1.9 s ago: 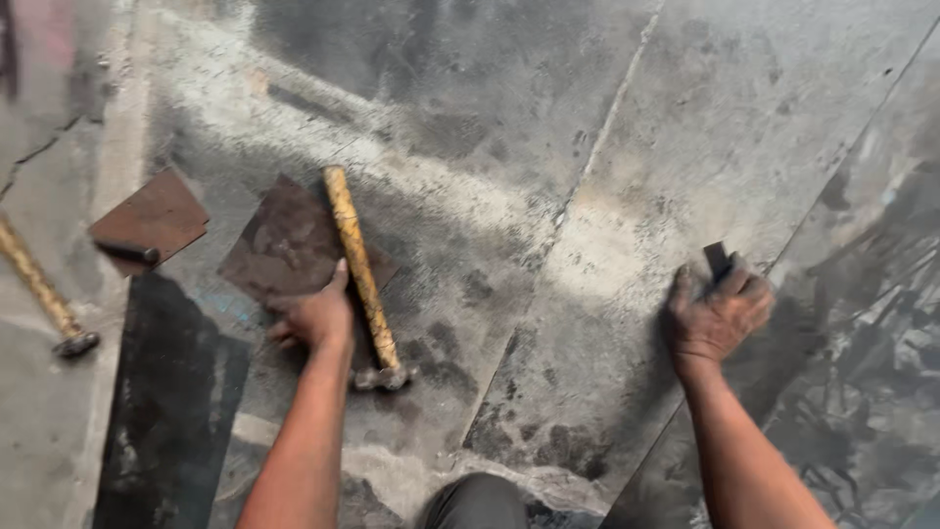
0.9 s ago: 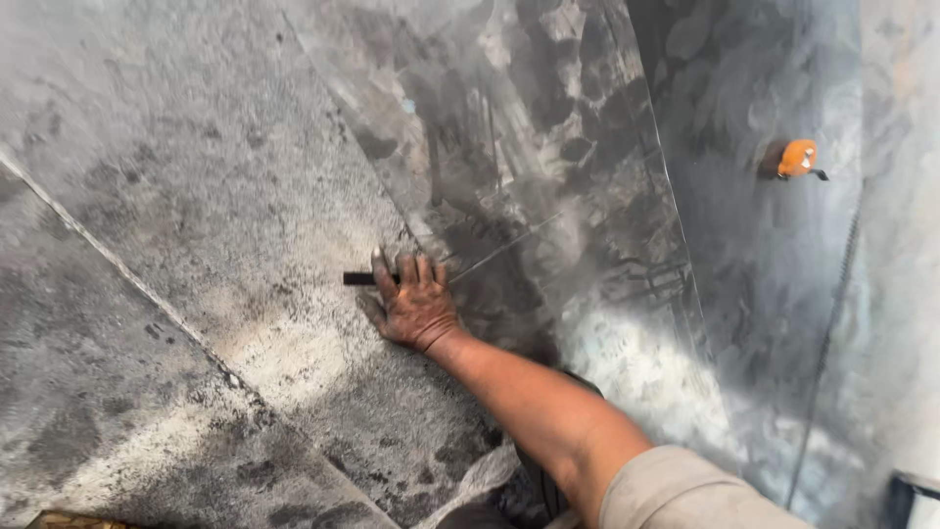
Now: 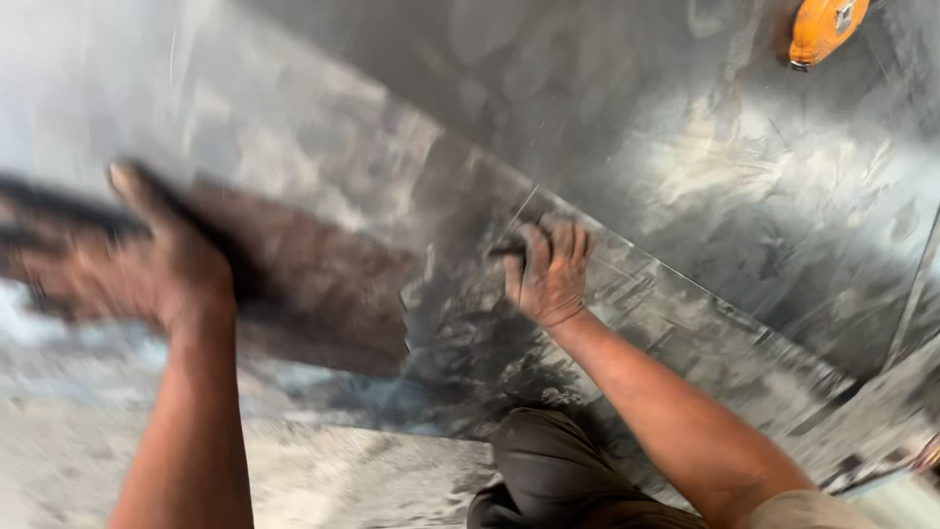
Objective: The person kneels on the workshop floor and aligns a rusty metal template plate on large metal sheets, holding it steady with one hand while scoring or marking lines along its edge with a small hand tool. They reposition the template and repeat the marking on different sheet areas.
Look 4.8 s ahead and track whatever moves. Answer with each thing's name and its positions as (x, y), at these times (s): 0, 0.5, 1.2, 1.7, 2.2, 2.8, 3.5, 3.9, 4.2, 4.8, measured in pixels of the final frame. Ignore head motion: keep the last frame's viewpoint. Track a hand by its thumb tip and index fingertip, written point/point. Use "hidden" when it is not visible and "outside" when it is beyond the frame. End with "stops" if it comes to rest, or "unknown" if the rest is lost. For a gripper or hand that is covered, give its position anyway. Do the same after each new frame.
rusty metal template plate with a notched edge: (301, 276) (307, 297) (280, 305) (310, 275) (308, 252) (310, 429) (286, 468) (305, 363) (292, 362) (288, 369)
small flat metal scribing tool: (510, 248) (504, 264) (489, 247) (485, 368) (479, 355) (365, 371) (360, 420) (338, 414) (330, 388) (329, 387)
left hand: (133, 178)/(2, 204) (153, 228)/(24, 242) (107, 206)/outside (127, 144)/outside (190, 183)/outside outside outside/(85, 441) (178, 373)/(205, 318) (145, 394)/(172, 369) (145, 391)/(163, 379)
right hand: (502, 248)/(525, 216) (474, 268)/(511, 233) (465, 276)/(497, 239) (480, 338)/(523, 348) (467, 348)/(502, 353) (339, 385)/(399, 338) (352, 435)/(373, 409) (353, 427)/(380, 388) (344, 394)/(372, 365) (341, 391)/(364, 371)

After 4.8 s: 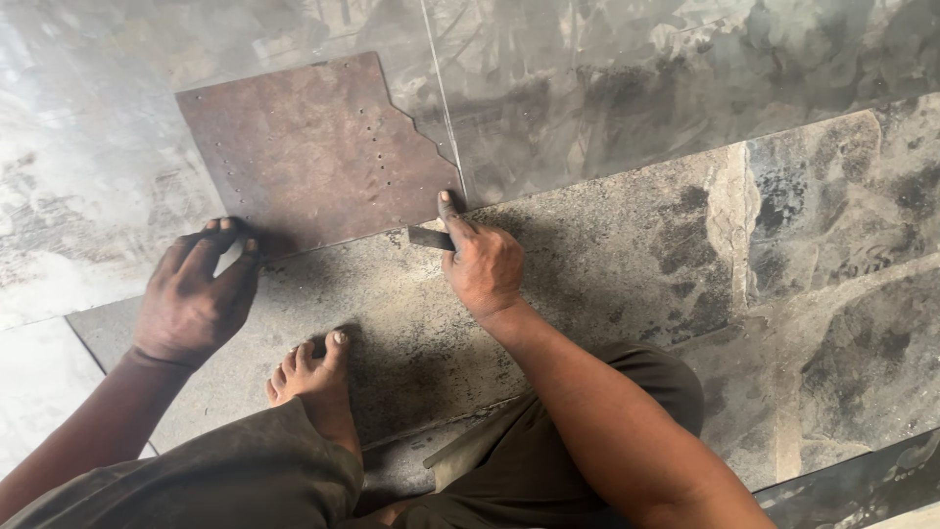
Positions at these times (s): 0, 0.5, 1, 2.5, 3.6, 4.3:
left hand: (247, 263)/(250, 242) (240, 270)/(249, 246) (236, 256)/(232, 205) (248, 268)/(223, 183) stops

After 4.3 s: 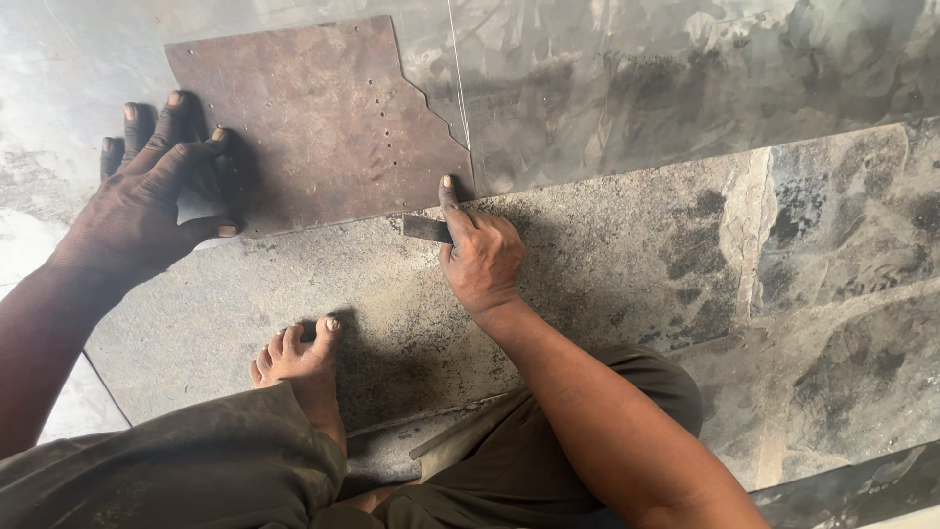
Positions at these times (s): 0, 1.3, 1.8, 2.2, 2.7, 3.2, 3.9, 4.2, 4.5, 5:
left hand: (237, 236)/(214, 146) (238, 228)/(200, 133) (239, 232)/(229, 145) (238, 235)/(233, 143) (234, 233)/(222, 143) (235, 234)/(216, 148) (239, 231)/(216, 142) (240, 229)/(213, 143) (239, 230)/(217, 145) (279, 188)/(261, 117)

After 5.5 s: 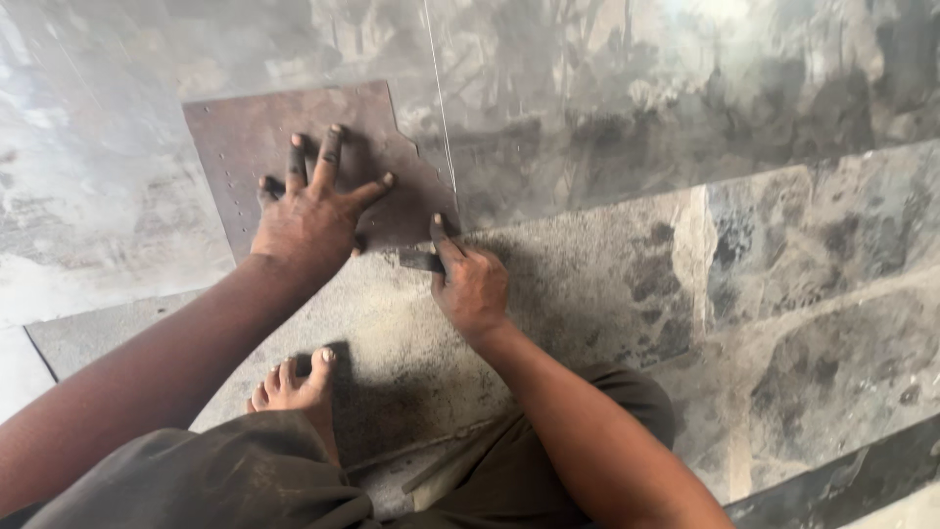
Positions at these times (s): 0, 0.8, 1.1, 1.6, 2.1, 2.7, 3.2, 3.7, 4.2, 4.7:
small flat metal scribing tool: hidden (406, 113) (404, 112) (405, 106) (412, 128) (408, 108) (422, 139) (437, 164) (442, 171) (468, 195)
left hand: (364, 246)/(395, 181) (330, 212)/(396, 157) (340, 216)/(402, 163) (343, 215)/(401, 151) (347, 211)/(400, 156) (344, 216)/(400, 159) (342, 214)/(398, 158) (345, 218)/(396, 157) (359, 220)/(410, 164) (342, 216)/(407, 164)
right hand: (434, 266)/(439, 219) (416, 150)/(412, 87) (412, 145)/(406, 80) (413, 136)/(408, 73) (420, 152)/(410, 100) (416, 136)/(410, 84) (446, 161)/(419, 129) (465, 181)/(431, 143) (470, 190)/(443, 152) (491, 208)/(459, 174)

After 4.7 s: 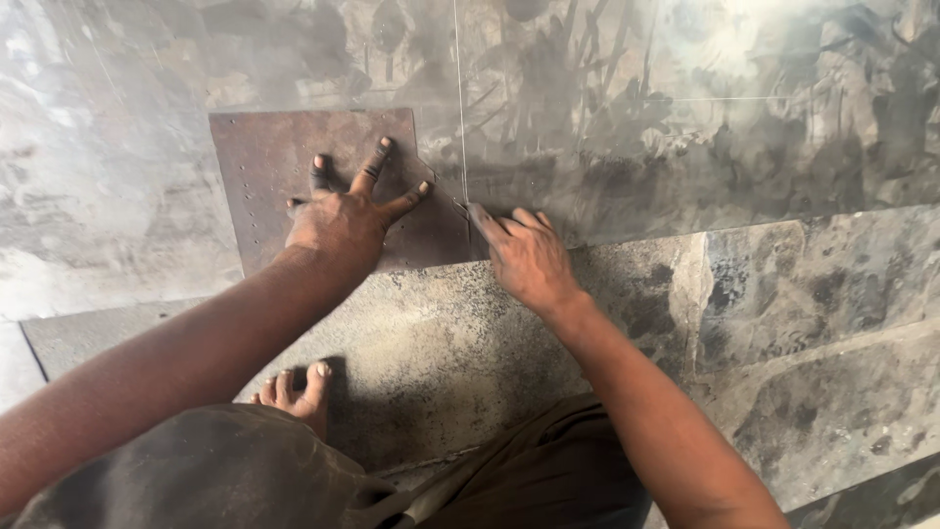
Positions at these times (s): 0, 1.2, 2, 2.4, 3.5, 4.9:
small flat metal scribing tool: (477, 223) (485, 224) (470, 215) (477, 202) (464, 184) (479, 194)
left hand: (354, 237)/(422, 191) (365, 235)/(426, 186) (366, 237)/(432, 184) stops
right hand: (498, 238)/(470, 202) (495, 247)/(485, 206) (468, 238)/(475, 197) (479, 228)/(476, 212) (458, 185)/(459, 167) (454, 178)/(457, 178)

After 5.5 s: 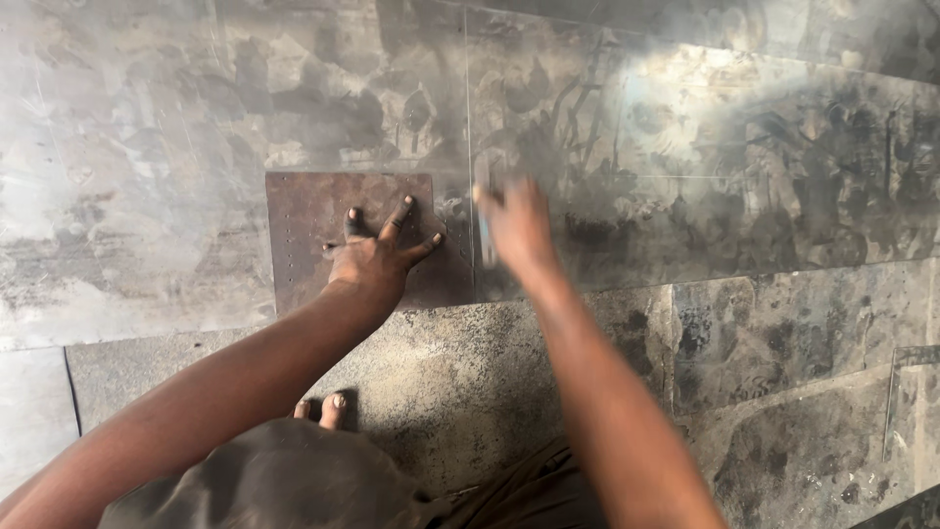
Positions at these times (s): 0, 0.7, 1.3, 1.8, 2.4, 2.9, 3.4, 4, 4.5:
rusty metal template plate with a notched edge: (361, 241) (360, 321) (372, 194) (340, 119) (350, 128) (359, 139) (368, 150) (368, 147) (356, 148)
small flat metal scribing tool: (485, 223) (513, 281) (564, 266) (516, 245) (455, 164) (457, 185) stops
left hand: (373, 281)/(440, 238) (345, 310)/(334, 248) (348, 265)/(334, 252) (274, 165)/(255, 102) (257, 131)/(259, 75) (253, 126)/(253, 80) (258, 132)/(264, 94) (259, 134)/(266, 100) (255, 141)/(256, 117)
right hand: (475, 193)/(487, 191) (509, 270)/(513, 265) (561, 258)/(559, 253) (500, 245)/(515, 232) (432, 173)/(451, 120) (434, 188)/(457, 146) (443, 200)/(467, 158) (443, 195)/(469, 151) (437, 196)/(459, 148)

